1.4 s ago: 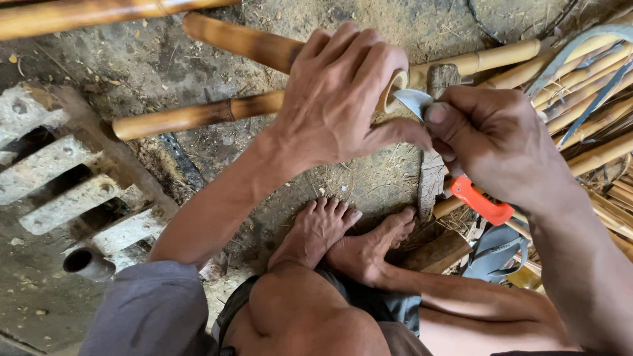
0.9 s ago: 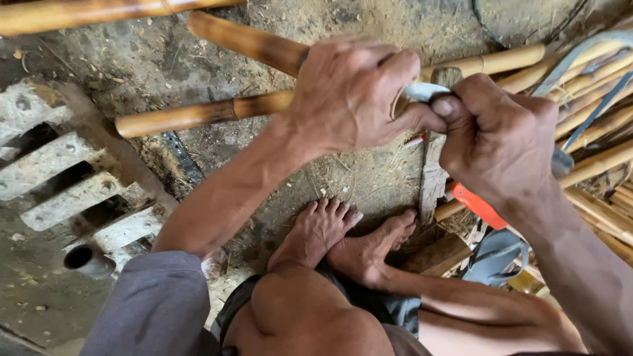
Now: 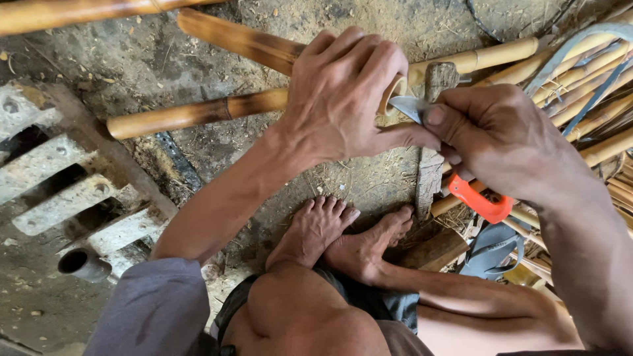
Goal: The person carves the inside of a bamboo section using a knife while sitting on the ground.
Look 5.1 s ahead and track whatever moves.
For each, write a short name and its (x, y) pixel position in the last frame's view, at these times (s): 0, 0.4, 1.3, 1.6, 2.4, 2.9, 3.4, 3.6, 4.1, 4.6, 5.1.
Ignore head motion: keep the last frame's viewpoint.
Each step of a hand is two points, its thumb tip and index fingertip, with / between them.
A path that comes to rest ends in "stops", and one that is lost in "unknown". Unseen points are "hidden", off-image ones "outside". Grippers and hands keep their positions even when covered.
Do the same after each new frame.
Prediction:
short golden bamboo section: (289, 57) (285, 64) (292, 59) (292, 60) (298, 63) (302, 58) (276, 52) (292, 51) (272, 79) (222, 101) (92, 1)
carving knife with dark handle: (419, 112) (432, 94) (426, 97) (438, 92) (448, 137) (482, 134) (382, 162) (375, 163) (367, 165) (363, 171) (363, 176)
left hand: (436, 146)/(393, 79) (424, 150)/(388, 99) (446, 130)/(398, 71) (445, 135)/(388, 95) (441, 141)/(403, 64) (420, 98)/(403, 45) (387, 5)/outside outside outside/(326, 30) (323, 34)/outside outside
right hand: (427, 116)/(446, 156) (443, 97)/(452, 111) (432, 105)/(465, 140) (444, 93)/(468, 110) (435, 119)/(445, 155) (485, 102)/(472, 132) (379, 144)/(377, 151) (371, 147)/(371, 156) (364, 154)/(362, 158) (358, 159)/(357, 158) (359, 165)/(360, 169)

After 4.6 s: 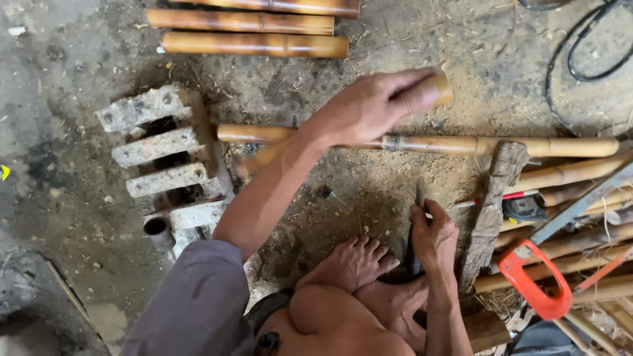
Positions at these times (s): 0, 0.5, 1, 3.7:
short golden bamboo section: (341, 127) (260, 43) (255, 71) (248, 68)
left hand: (428, 95)/(437, 72) (331, 54)/(371, 40) (300, 83)/(313, 29) (393, 40)/outside
right hand: (417, 207)/(415, 206) (416, 213)/(415, 218) (405, 215)/(405, 213) (408, 208)/(408, 203)

